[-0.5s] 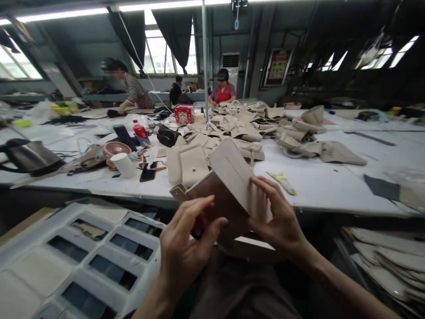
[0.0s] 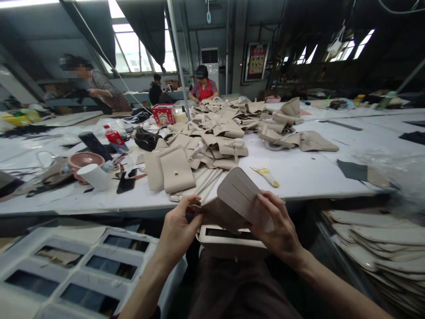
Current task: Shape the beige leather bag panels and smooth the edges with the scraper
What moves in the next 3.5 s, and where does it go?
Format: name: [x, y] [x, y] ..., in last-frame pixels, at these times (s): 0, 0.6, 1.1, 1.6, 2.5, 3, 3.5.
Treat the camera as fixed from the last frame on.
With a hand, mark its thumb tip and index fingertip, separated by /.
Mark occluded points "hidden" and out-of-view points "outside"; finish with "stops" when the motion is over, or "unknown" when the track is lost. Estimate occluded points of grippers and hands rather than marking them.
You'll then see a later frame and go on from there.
rounded beige base panel: [244, 197] [238, 216] [231, 225] [233, 228] [231, 232] [229, 231] [225, 232]
beige leather bag body: [229, 232] [231, 241] [226, 244] [226, 245] [227, 251] [219, 246] [221, 245]
left hand: [203, 214]/[201, 200] [210, 228]/[211, 226] [193, 224]/[206, 224] [196, 222]/[215, 222] [210, 243]/[208, 235] [216, 236]/[223, 233] [199, 233]/[206, 231]
right hand: [254, 220]/[260, 196] [260, 226]/[250, 212] [254, 232]/[234, 217] [245, 242]/[230, 222] [230, 231]/[227, 225] [230, 232]/[225, 224] [219, 235]/[221, 236]

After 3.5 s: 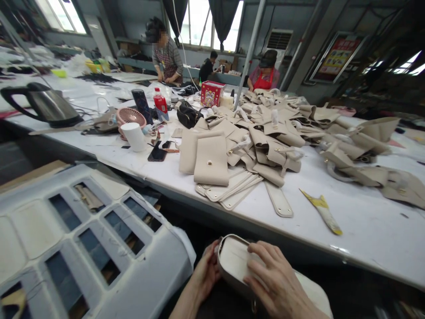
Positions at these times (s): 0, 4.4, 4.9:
beige leather bag body: [249, 289] [264, 279] [260, 275]
left hand: [216, 244]/[222, 241] outside outside
right hand: [250, 273]/[251, 274] [298, 272]/[291, 277] [298, 278]/[296, 288]

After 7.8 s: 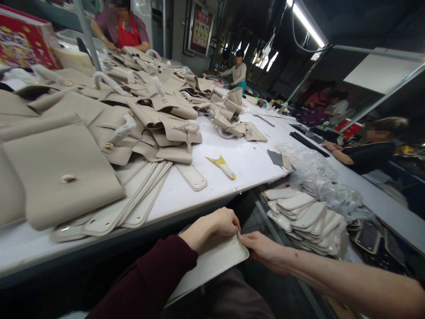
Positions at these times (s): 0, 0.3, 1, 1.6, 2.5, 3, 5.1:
rounded beige base panel: [207, 264] [204, 264] [209, 260] [209, 257] [210, 256] [195, 262] [205, 265]
beige leather bag body: [207, 268] [204, 267] [207, 260] [207, 258] [208, 256] [194, 261] [206, 276]
left hand: [234, 233]/[240, 235] [227, 237]/[235, 228] [188, 251]/[189, 240] [197, 244]/[201, 229] [223, 236]/[229, 227] [220, 247]/[229, 230] [161, 235]/[162, 243]
right hand: [236, 236]/[236, 251] [236, 240]/[237, 247] [217, 236]/[211, 234] [209, 222]/[207, 230] unknown

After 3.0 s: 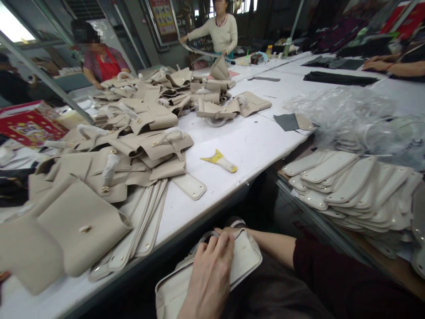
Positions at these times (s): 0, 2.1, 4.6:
rounded beige base panel: [209, 275] [220, 271] [203, 279]
beige leather bag body: [208, 275] [223, 281] [203, 274]
left hand: [225, 260]/[235, 237] [165, 260]/[174, 263] [239, 272]/[239, 285]
right hand: [212, 232]/[215, 234] [172, 286]/[166, 278] [255, 256]/[250, 262]

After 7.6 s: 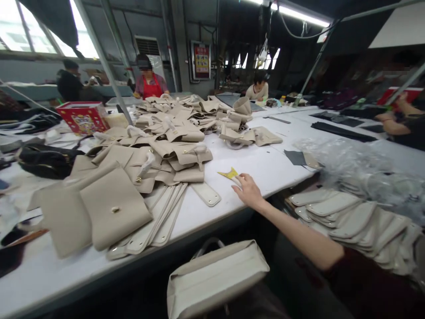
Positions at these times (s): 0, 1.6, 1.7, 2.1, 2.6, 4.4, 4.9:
rounded beige base panel: [219, 281] [225, 288] [224, 290] [221, 291] [221, 293] [223, 284] [227, 289]
beige leather bag body: [218, 276] [225, 290] [223, 291] [220, 290] [220, 292] [224, 289] [226, 292]
yellow scraper: [232, 176] hidden [258, 240] [301, 299] [277, 297] [271, 270] [267, 252]

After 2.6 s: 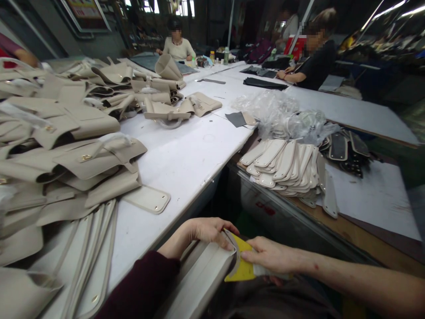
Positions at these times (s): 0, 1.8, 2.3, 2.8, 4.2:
yellow scraper: [247, 261] [239, 242] [232, 226] [226, 213] [228, 226]
left hand: [232, 254]/[240, 236] [212, 234]/[212, 252] [211, 233]/[213, 251] [212, 234]/[213, 248] [212, 237]/[215, 234]
right hand: [242, 256]/[246, 264] [226, 230]/[226, 253] unknown

